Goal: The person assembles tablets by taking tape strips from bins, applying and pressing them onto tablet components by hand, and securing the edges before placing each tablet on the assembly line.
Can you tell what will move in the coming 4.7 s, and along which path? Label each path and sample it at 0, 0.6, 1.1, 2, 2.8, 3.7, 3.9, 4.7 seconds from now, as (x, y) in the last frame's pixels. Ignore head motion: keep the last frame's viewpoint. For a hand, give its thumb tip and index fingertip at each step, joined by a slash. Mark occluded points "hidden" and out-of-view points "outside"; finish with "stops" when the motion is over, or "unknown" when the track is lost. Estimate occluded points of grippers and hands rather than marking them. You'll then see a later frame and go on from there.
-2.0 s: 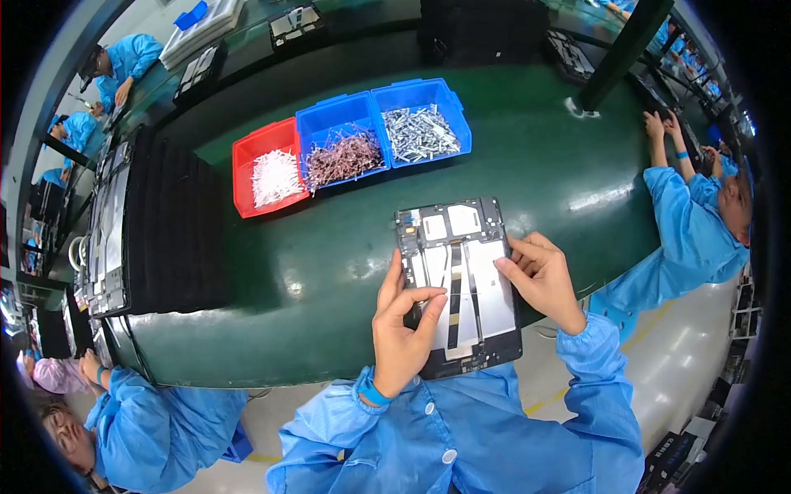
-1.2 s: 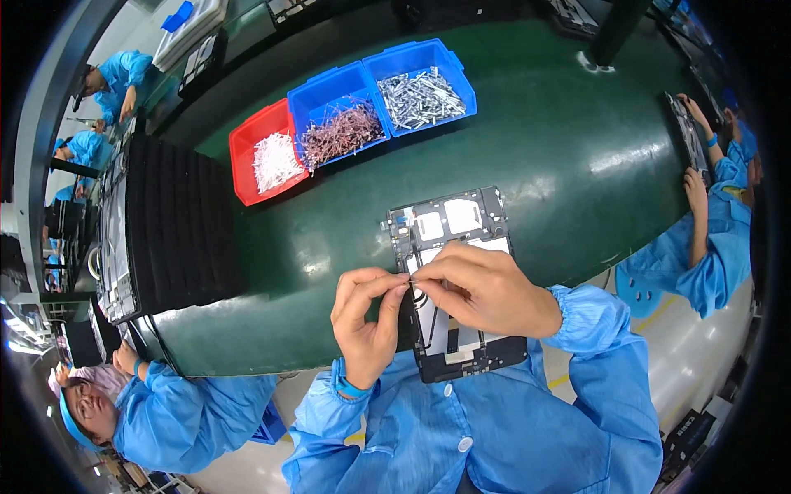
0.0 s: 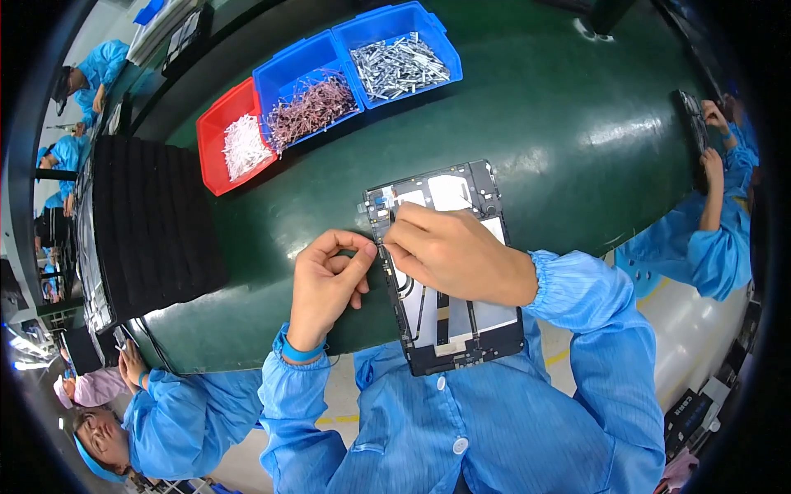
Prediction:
left hand: (371, 247)/(368, 247) (371, 249)/(366, 250) (370, 248)/(365, 250) (382, 241)/(371, 236) (385, 235)/(373, 233) (387, 218)/(386, 219) (389, 216)/(386, 223) (383, 221)/(378, 224)

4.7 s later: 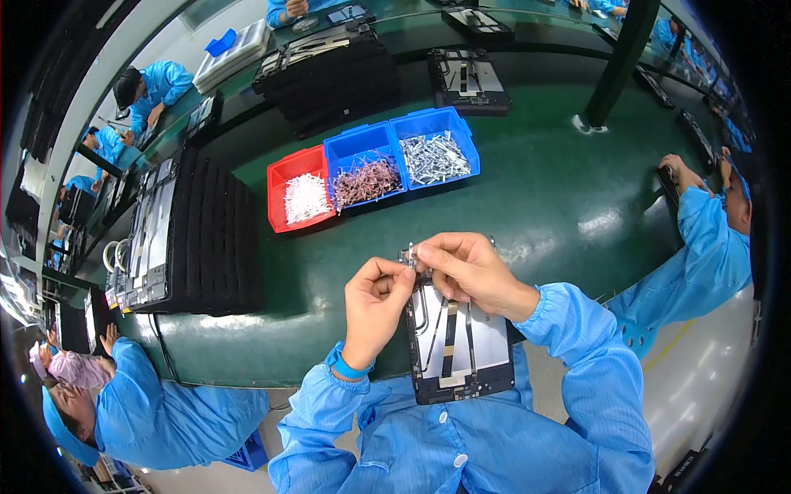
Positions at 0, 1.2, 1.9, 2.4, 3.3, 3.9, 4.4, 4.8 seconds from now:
black tablet with exposed internals: (457, 324) (457, 324) (451, 331) (362, 249) (369, 250) (374, 250) (389, 253) (373, 243)
small silver strip: (412, 256) (433, 262) (462, 283) (394, 310) (397, 303) (404, 303) (419, 302) (388, 285)
left hand: (413, 272)/(408, 273) (304, 208)/(309, 212) (435, 323)/(440, 316) (400, 286)/(391, 287) (404, 290)/(394, 292) (401, 288)/(395, 288) (406, 294)/(388, 262) (395, 299)/(376, 269)
right hand: (425, 248)/(418, 262) (438, 264)/(442, 261) (468, 274)/(471, 271) (404, 302)/(412, 305) (403, 298)/(418, 299) (407, 288)/(409, 285) (416, 292)/(418, 269) (434, 276)/(434, 219)

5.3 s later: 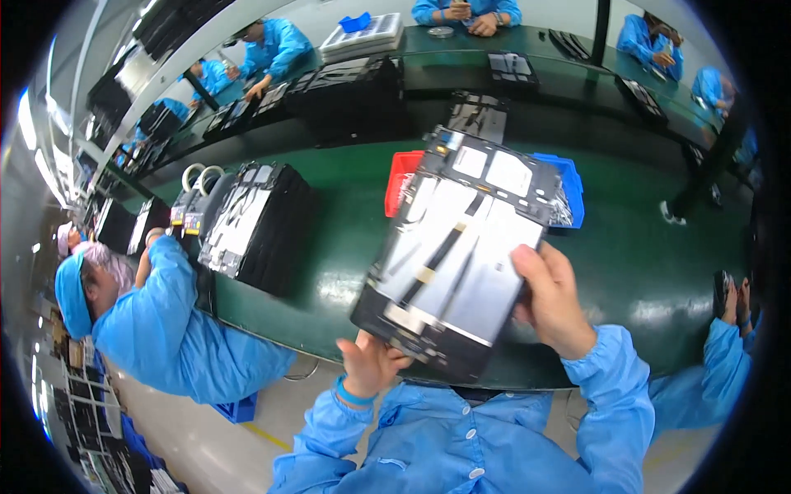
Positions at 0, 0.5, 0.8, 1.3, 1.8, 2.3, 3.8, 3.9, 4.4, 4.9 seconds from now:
black tablet with exposed internals: (457, 251) (233, 215) (225, 216) (228, 218) (232, 206) stops
black tablet with exposed internals: (477, 119) (477, 119) (477, 119) (444, 120) (465, 103) (582, 293) (538, 342) (532, 346) stops
left hand: (334, 323)/(397, 301) (194, 268)/(205, 272) (191, 253)/(198, 267) (196, 254)/(200, 277) (298, 261)/(300, 274) (465, 216)/(460, 200) (506, 326)/(509, 321) (510, 331)/(512, 325) (495, 319)/(498, 311) (485, 325)/(500, 314)
right hand: (516, 250)/(497, 252) (485, 133)/(492, 117) (470, 161)/(472, 139) (468, 159)/(463, 129) (494, 94)/(495, 93) (631, 332)/(632, 298) (572, 290)/(581, 271) (563, 293)/(574, 277) (520, 332)/(528, 306) (517, 330)/(521, 323)

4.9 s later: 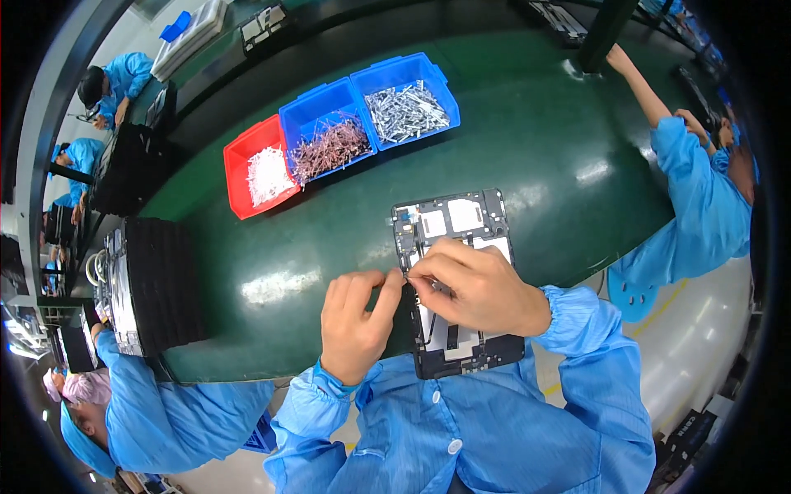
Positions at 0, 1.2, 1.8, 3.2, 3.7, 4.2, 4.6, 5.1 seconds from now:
black tablet with exposed internals: (457, 284) (457, 284) (457, 284) (457, 284) (441, 283) stops
small silver strip: hidden hidden hidden hidden hidden (424, 135) (385, 224) (382, 226)
left hand: (388, 289)/(396, 272) (395, 257)/(389, 259) (391, 260)/(387, 261) (392, 228)/(386, 237) (364, 218)/(364, 230) (364, 220)/(364, 225) (368, 224)/(372, 225) (326, 219)/(333, 222)
right hand: (425, 283)/(425, 275) (420, 267)/(428, 259) (417, 265)/(423, 258) (503, 211)/(510, 221) (432, 122)/(438, 119) (434, 140)/(439, 141) (399, 224)/(402, 219) (395, 227)/(397, 222)

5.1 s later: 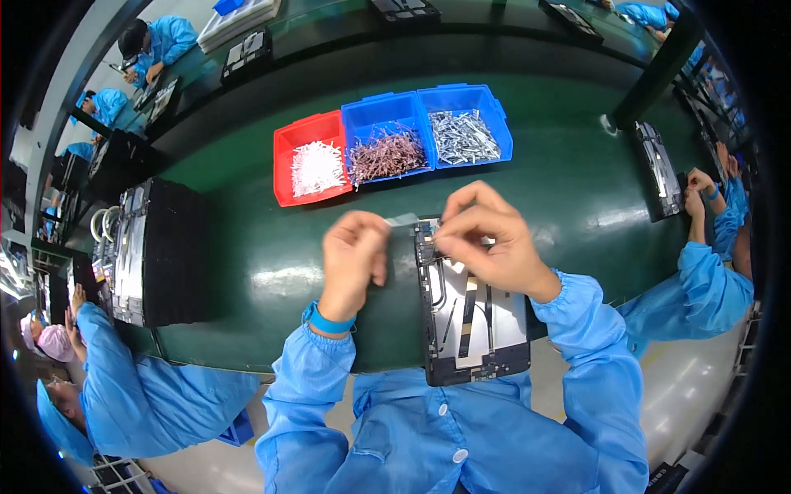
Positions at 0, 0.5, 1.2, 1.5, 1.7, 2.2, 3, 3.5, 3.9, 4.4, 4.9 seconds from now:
black tablet with exposed internals: (471, 303) (471, 303) (468, 308) (395, 224) (389, 234) (386, 234) (396, 242) (403, 241) (415, 244) (419, 242) (432, 251)
small silver strip: (434, 240) (493, 233) (501, 277) (529, 255) (459, 308) (449, 309) (456, 319) (457, 315) (471, 314) (469, 312) (475, 304)
left hand: (374, 222)/(379, 227) (360, 241)/(362, 237) (457, 290)/(459, 287) (423, 288)/(412, 279) (420, 280)/(413, 279) (419, 283)/(411, 281) (426, 289)/(418, 284) (427, 285)/(419, 277) (425, 290)/(417, 254) (426, 285)/(414, 251) (434, 292)/(412, 251)
right hand: (445, 242)/(449, 238) (500, 230)/(499, 229) (510, 271)/(510, 269) (538, 252)/(537, 246) (471, 299)/(475, 296) (456, 308)/(462, 307) (457, 317)/(476, 313) (462, 293)/(461, 290) (476, 316)/(490, 286) (473, 296)/(481, 265) (480, 328)/(487, 276)

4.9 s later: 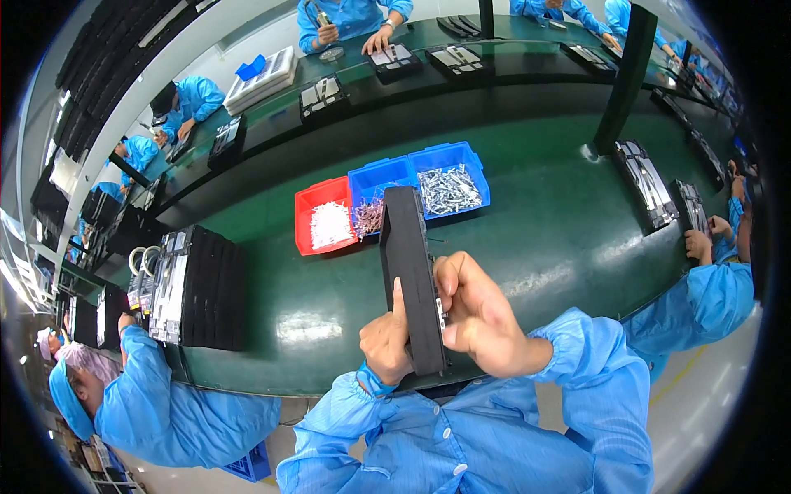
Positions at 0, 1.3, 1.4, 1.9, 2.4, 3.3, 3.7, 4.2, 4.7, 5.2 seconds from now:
black tablet with exposed internals: (414, 280) (439, 335) (440, 333) (443, 329) (440, 294) (162, 280) (169, 276) stops
black tablet with exposed internals: (644, 185) (644, 185) (644, 185) (644, 185) (644, 185) (644, 185) (644, 185) (609, 220) (521, 301) (475, 316)
left hand: (428, 320)/(404, 284) (418, 307)/(420, 298) (418, 307)/(420, 299) (416, 313)/(421, 299) (355, 327)/(383, 325) (134, 319)/(142, 328) (148, 319)/(166, 343) (248, 326)/(248, 348) (390, 277)/(385, 269) (371, 237)/(368, 228)
right hand: (447, 333)/(449, 291) (457, 357)/(437, 361) (457, 356)/(435, 360) (456, 358)/(431, 362) (499, 324)/(467, 326) (551, 242)/(543, 239) (603, 216)/(596, 213) (630, 199)/(636, 193) (550, 287)/(556, 248) (518, 215)/(516, 211)

